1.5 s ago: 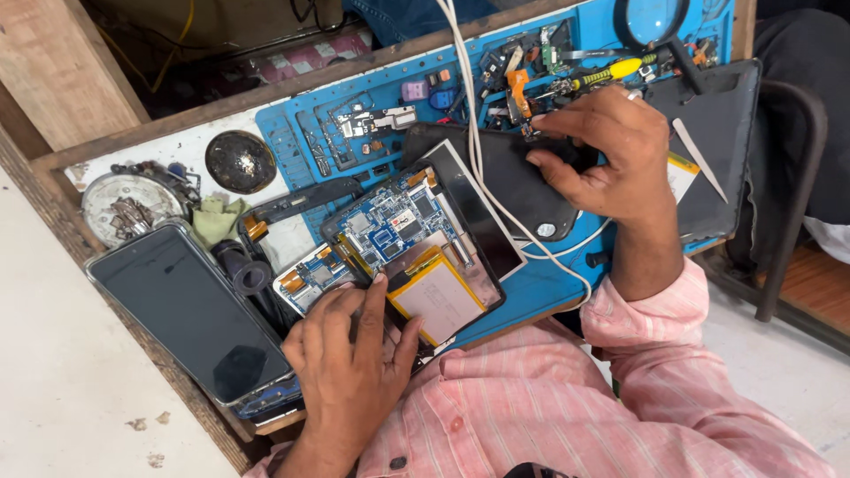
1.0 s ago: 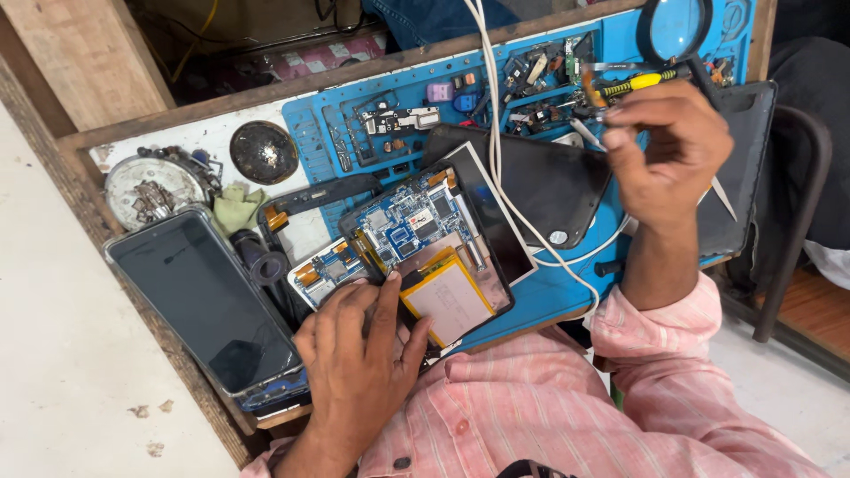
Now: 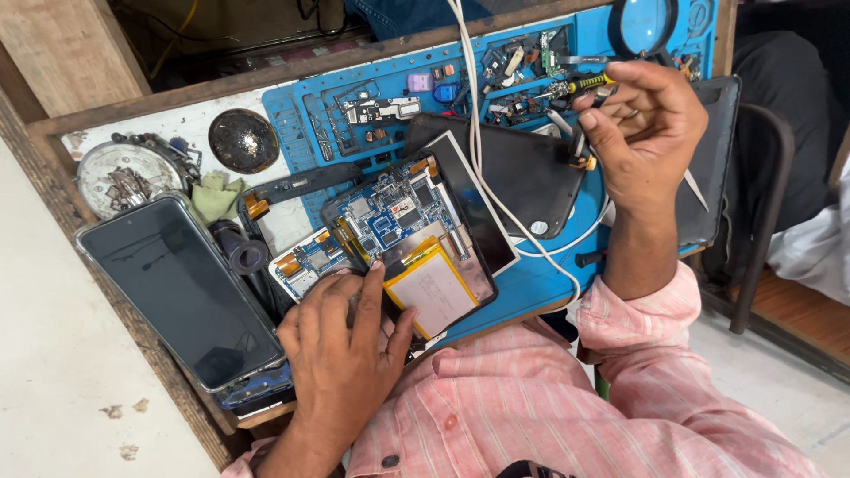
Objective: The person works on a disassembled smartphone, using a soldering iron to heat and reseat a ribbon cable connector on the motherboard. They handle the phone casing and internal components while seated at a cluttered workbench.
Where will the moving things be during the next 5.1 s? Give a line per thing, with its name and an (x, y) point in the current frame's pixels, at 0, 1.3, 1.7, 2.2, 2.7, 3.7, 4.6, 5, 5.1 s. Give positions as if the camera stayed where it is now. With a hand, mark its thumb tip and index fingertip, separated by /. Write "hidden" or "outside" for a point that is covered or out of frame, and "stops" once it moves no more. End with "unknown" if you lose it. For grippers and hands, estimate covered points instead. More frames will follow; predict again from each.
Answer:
black and orange flex ribbon cable: (587, 126) (596, 134) (583, 128) (588, 108) (584, 109) (575, 118) (573, 110) (562, 102) (560, 105)
left hand: (410, 313)/(376, 267) (418, 316)/(386, 267) (418, 314)/(385, 264) (422, 313)/(389, 265) (421, 313)/(390, 264) (426, 300)/(394, 249) stops
right hand: (583, 106)/(616, 70) (605, 102)/(616, 99) (590, 113)/(595, 106) (588, 114)/(606, 96) (582, 116)/(603, 96) (578, 107)/(589, 90) (578, 105)/(589, 91) (567, 109)/(572, 90) (565, 108)/(569, 91)

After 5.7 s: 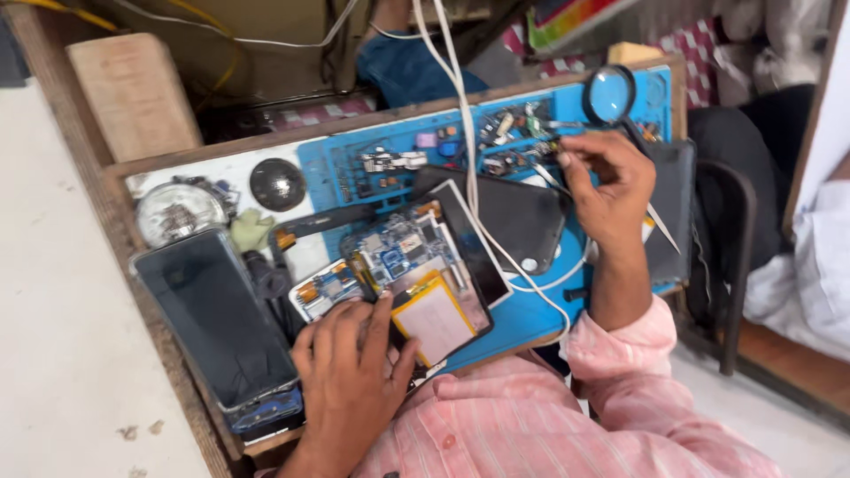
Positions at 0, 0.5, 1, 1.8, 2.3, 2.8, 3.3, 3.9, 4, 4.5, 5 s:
black and orange flex ribbon cable: (558, 149) (589, 162) (635, 157) (629, 158) (636, 168) (638, 147) (610, 162) (597, 161) (594, 159) (597, 152) (585, 159)
right hand: (567, 153)/(568, 141) (605, 142)/(606, 143) (667, 134)/(672, 128) (660, 137)/(660, 132) (671, 139)/(670, 136) (661, 138)/(662, 132) (617, 145)/(633, 128) (595, 150)/(606, 153) (593, 148)/(603, 153) (608, 143)/(620, 136) (603, 139)/(618, 121)

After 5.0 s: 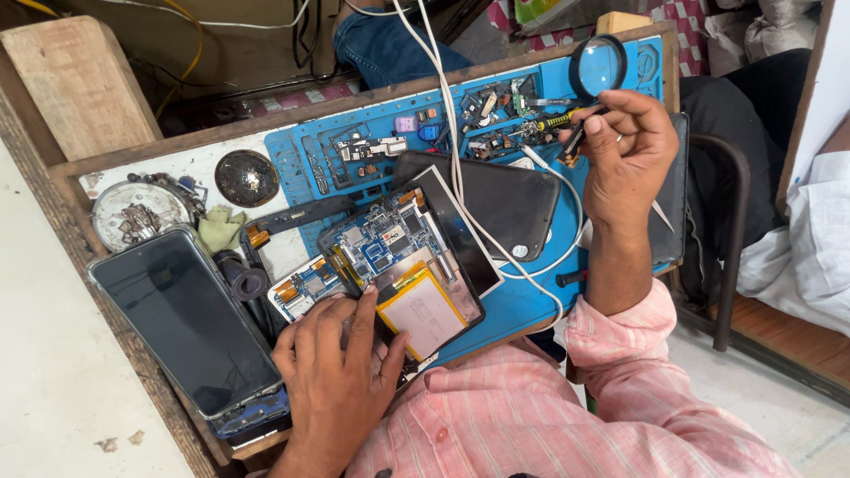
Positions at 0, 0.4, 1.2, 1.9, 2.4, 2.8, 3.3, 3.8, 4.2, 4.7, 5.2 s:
black and orange flex ribbon cable: (575, 138) (571, 138) (568, 137) (560, 127) (557, 119) (561, 117) (569, 122) (580, 122) (583, 120) stops
left hand: (402, 337)/(367, 291) (403, 337)/(368, 290) (409, 334)/(377, 285) (410, 337)/(378, 290) (411, 335)/(377, 287) (410, 331)/(378, 286) (407, 335)/(376, 288) (411, 339)/(378, 290) (414, 342)/(382, 294) stops
right hand: (593, 117)/(609, 97) (581, 120)/(602, 99) (575, 119)/(608, 108) (566, 134)/(580, 110) (550, 153)/(584, 106) (552, 148)/(587, 103) (560, 142)/(587, 116) (584, 127)/(594, 121) stops

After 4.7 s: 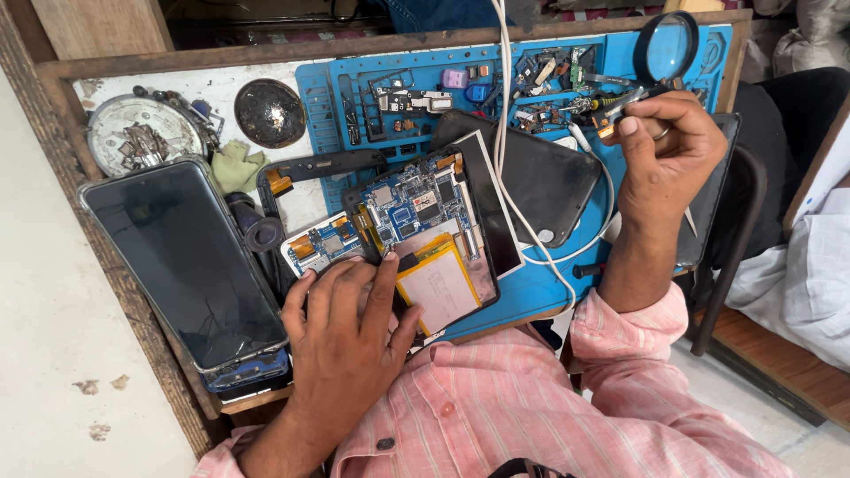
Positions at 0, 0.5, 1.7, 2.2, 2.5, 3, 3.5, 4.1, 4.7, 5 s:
black and orange flex ribbon cable: (622, 108) (622, 102) (640, 98) (627, 94) (623, 92) (629, 88) (634, 93) (622, 90) (620, 94) (620, 97)
left hand: (417, 313)/(391, 262) (418, 311)/(394, 258) (429, 306)/(404, 252) (418, 309)/(394, 256) (413, 305)/(388, 251) (422, 299)/(393, 237) (424, 303)/(393, 243) (423, 306)/(399, 257) stops
right hand: (625, 114)/(635, 111) (622, 117)/(636, 115) (646, 109)/(657, 90) (614, 115)/(638, 91) (606, 118)/(634, 85) (619, 121)/(631, 101) (619, 126)/(627, 113) (614, 126)/(624, 109) (617, 123)/(625, 106) (619, 120)/(618, 111)

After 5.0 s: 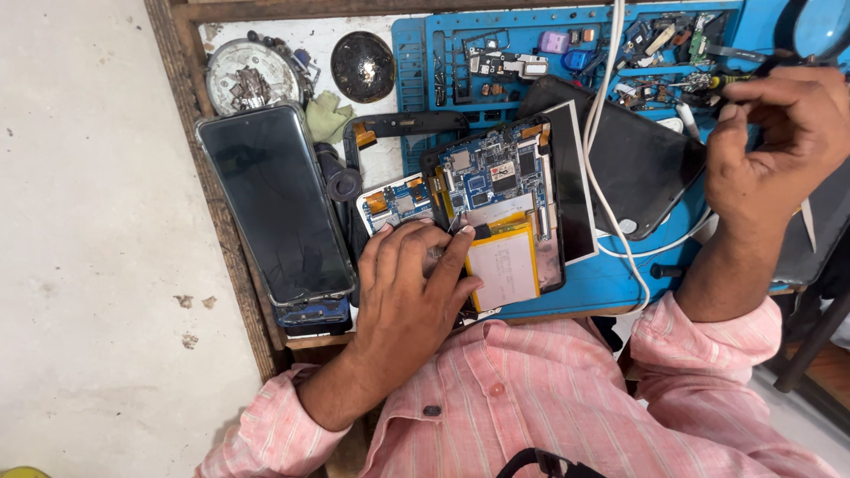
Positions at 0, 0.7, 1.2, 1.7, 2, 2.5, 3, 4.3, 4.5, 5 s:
black and orange flex ribbon cable: (744, 80) (689, 87) stops
left hand: (477, 285)/(465, 232) (474, 280)/(468, 227) (473, 288)/(462, 230) (475, 292)/(465, 229) (474, 293)/(463, 231) (474, 297)/(464, 235) (480, 295)/(469, 234) (492, 297)/(483, 229) stops
right hand: (736, 107)/(737, 97) (713, 93)/(729, 82) (713, 95)/(730, 88) (535, 206)/(548, 165) (548, 167)/(553, 127) (535, 165)/(542, 130) (533, 157)/(524, 146) (569, 136)/(565, 113) (570, 140)/(562, 113) (580, 142)/(576, 126)

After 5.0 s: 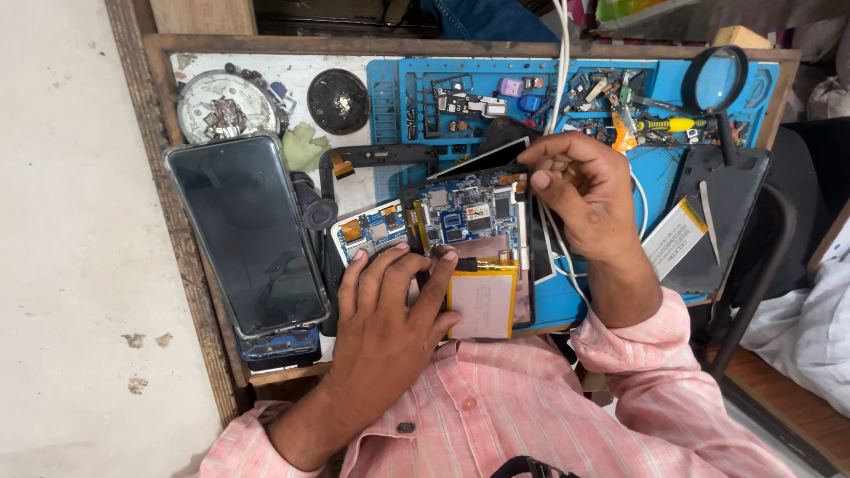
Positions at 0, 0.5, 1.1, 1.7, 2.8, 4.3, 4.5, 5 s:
opened phone with blue motherboard and battery: (469, 250) (468, 248) (467, 249) (466, 247) (464, 233) stops
left hand: (458, 322)/(451, 257) (457, 324)/(449, 258) (455, 327)/(448, 263) (455, 327)/(447, 263) (452, 316)/(440, 253) (418, 321)/(400, 259) stops
right hand: (531, 174)/(527, 159) (519, 168)/(525, 159) (518, 171)/(527, 160) (539, 164)/(528, 160) (522, 165)/(532, 114) (808, 203)/(789, 190) (685, 248)/(705, 235) (601, 313)/(615, 297)

